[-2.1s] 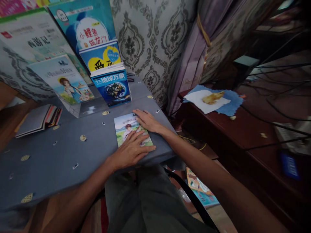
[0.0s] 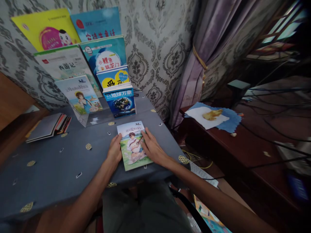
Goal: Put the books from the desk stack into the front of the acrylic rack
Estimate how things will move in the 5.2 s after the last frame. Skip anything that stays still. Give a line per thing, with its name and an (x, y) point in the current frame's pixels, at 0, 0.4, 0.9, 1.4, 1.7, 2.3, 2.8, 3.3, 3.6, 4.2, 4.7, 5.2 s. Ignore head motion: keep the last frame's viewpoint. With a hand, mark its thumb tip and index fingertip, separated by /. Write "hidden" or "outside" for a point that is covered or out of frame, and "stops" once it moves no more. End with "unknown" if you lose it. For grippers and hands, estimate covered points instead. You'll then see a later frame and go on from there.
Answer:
left hand: (123, 133)/(124, 133) (120, 129)/(121, 130) (124, 133)/(123, 126) (127, 134)/(126, 128) (127, 135)/(126, 128) (125, 134)/(124, 128) (125, 135)/(124, 128) (125, 135)/(125, 128) (125, 135)/(125, 128) (124, 130)/(127, 125) (145, 134)/(138, 126) (143, 131)/(140, 130)
right hand: (141, 141)/(141, 131) (141, 129)/(140, 125) (140, 129)/(140, 131) (138, 127)/(133, 122) (138, 128)/(133, 124) (137, 127)/(135, 123) (138, 127)/(135, 123) (140, 127)/(141, 122) (140, 127)/(141, 123) (148, 125)/(142, 125) (151, 123)/(143, 121) (151, 123)/(143, 119)

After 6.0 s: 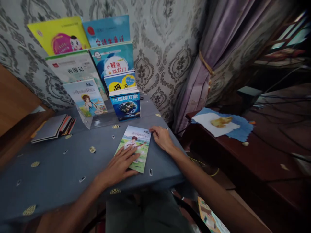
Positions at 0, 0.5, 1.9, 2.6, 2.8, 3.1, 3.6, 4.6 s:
left hand: (137, 174)/(141, 154) (141, 164)/(143, 155) (129, 136)/(133, 129) (139, 138)/(148, 130) (139, 137)/(149, 131) (140, 137)/(149, 131) (140, 139)/(149, 137) (135, 171)/(150, 168)
right hand: (155, 133)/(147, 130) (146, 141)/(140, 138) (141, 156)/(138, 145) (142, 155)/(138, 146) (149, 144)/(143, 141) (152, 133)/(144, 125) (152, 133)/(143, 127) (151, 135)/(142, 129)

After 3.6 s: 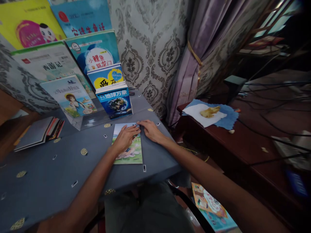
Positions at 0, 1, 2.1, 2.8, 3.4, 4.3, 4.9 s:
book with guitar-playing boy cover: (127, 142) (125, 142) (124, 144) (124, 143) (127, 142) (123, 143) (87, 134)
left hand: (132, 135)/(141, 132) (129, 168)/(144, 164) (110, 177)/(120, 164) (108, 176)/(116, 164) (120, 145)/(119, 137) (110, 131)/(111, 130) (60, 122)/(74, 121)
right hand: (145, 129)/(135, 124) (144, 131)/(135, 126) (149, 169)/(136, 161) (127, 177)/(122, 159) (130, 142)/(131, 130) (129, 127)/(133, 119) (94, 122)/(96, 123)

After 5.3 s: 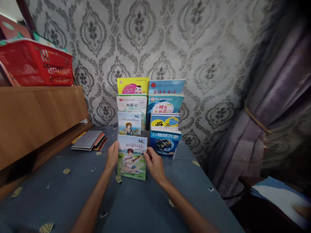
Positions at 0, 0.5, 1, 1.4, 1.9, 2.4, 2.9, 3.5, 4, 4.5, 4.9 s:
book with guitar-playing boy cover: (132, 157) (130, 129) (129, 125) (130, 125) (131, 125) (131, 127) stops
left hand: (119, 141)/(120, 149) (114, 121)/(116, 126) (115, 120)/(116, 126) (119, 123)/(118, 117) (120, 127)/(121, 117) (120, 129)/(122, 119) (121, 131)/(120, 121) (122, 131)/(119, 121) (123, 131)/(120, 122) (122, 131)/(120, 122) (119, 131)/(118, 122)
right hand: (145, 152)/(142, 152) (143, 130)/(139, 128) (142, 127)/(139, 125) (140, 129)/(142, 119) (138, 130)/(146, 117) (138, 132)/(144, 119) (137, 134)/(141, 123) stops

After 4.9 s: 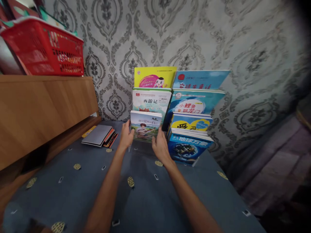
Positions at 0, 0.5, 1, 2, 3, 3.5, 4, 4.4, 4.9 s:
plain gray notebook: (97, 135) (97, 135) (97, 134) hidden (126, 185) (158, 204) (200, 229) outside outside
left hand: (132, 130)/(131, 119) (104, 140)/(101, 136) (101, 144)/(98, 141) unknown
right hand: (153, 137)/(158, 125) (146, 160)/(147, 145) (143, 187)/(138, 172) (141, 187)/(136, 176) (156, 189)/(150, 179) (160, 213)/(155, 199) (211, 226)/(197, 212) outside outside/(222, 229)

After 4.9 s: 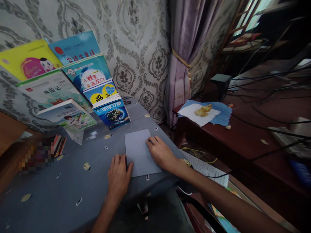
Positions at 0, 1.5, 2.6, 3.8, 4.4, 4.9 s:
plain gray notebook: (142, 152) (151, 150) (154, 146) stops
left hand: (131, 162)/(128, 159) (182, 201)/(182, 177) (146, 156)/(143, 146) (146, 154)/(143, 143) (143, 150)/(139, 139) (141, 169)/(147, 160)
right hand: (151, 147)/(146, 146) (172, 131)/(160, 135) (165, 144)/(160, 138) (137, 140)/(137, 133) (150, 129)/(146, 127) (150, 129)/(147, 127)

